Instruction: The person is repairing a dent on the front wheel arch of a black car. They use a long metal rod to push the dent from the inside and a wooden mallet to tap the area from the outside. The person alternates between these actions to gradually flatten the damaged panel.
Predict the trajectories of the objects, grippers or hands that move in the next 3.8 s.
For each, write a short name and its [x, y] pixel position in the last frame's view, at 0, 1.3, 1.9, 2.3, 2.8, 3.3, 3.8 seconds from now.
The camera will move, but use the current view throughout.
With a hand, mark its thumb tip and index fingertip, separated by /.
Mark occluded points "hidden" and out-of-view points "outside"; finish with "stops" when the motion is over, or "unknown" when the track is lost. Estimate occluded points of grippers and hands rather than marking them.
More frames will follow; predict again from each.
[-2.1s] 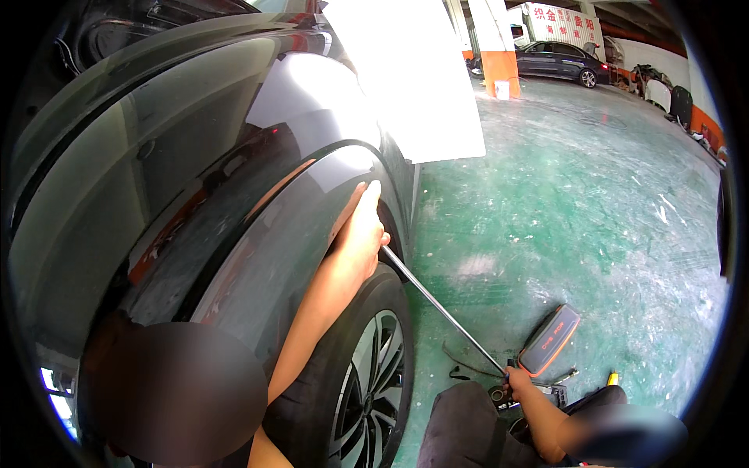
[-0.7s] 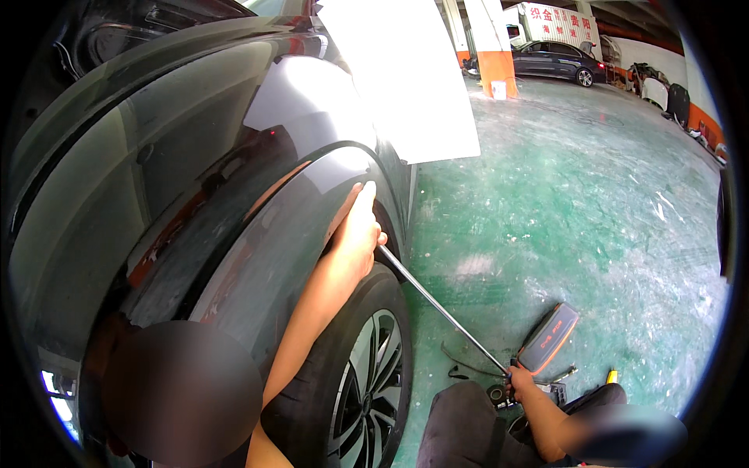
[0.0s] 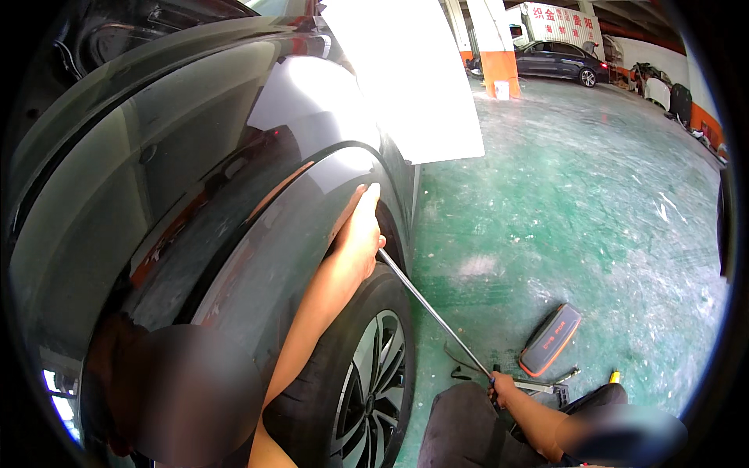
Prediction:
right hand: [491, 374]/[493, 381] [506, 371]/[506, 377] [496, 376]/[497, 382] [504, 375]/[504, 380] [507, 375]/[506, 381] [492, 376]/[493, 383] [508, 375]/[507, 381]

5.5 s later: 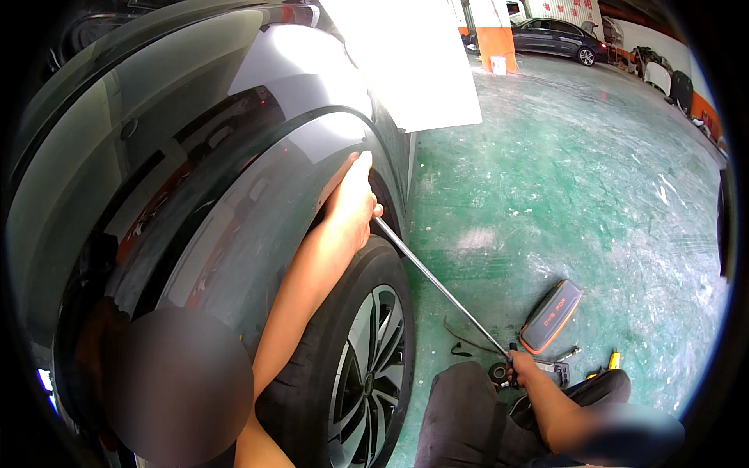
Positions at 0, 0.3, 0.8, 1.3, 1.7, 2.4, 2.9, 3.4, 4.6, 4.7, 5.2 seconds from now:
right hand: [507, 354]/[507, 360] [488, 358]/[489, 365] [505, 355]/[504, 361] [509, 355]/[507, 362] [509, 356]/[507, 362] [509, 355]/[507, 361] [487, 359]/[486, 366] [508, 355]/[506, 361] [507, 356]/[507, 362] [508, 356]/[508, 362] [489, 359]/[489, 366]

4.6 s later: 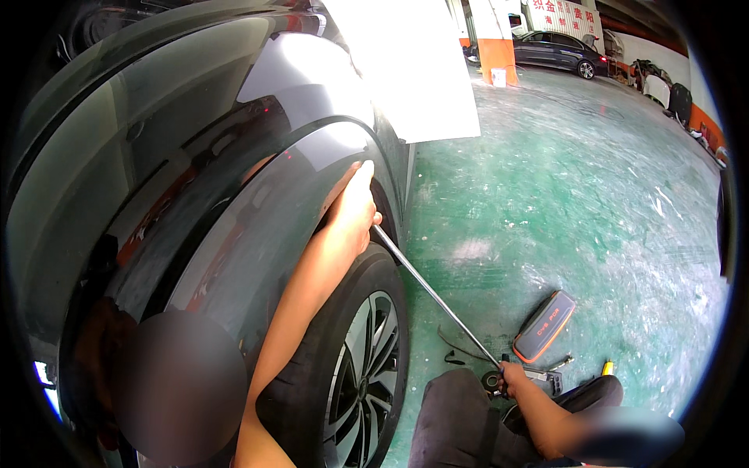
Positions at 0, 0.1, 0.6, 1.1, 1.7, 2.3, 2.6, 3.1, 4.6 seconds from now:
right hand: [500, 365]/[500, 370] [501, 364]/[501, 371] [481, 368]/[482, 374] [476, 366]/[476, 373] [502, 361]/[501, 367] [479, 365]/[478, 371] [497, 356]/[496, 363] stops

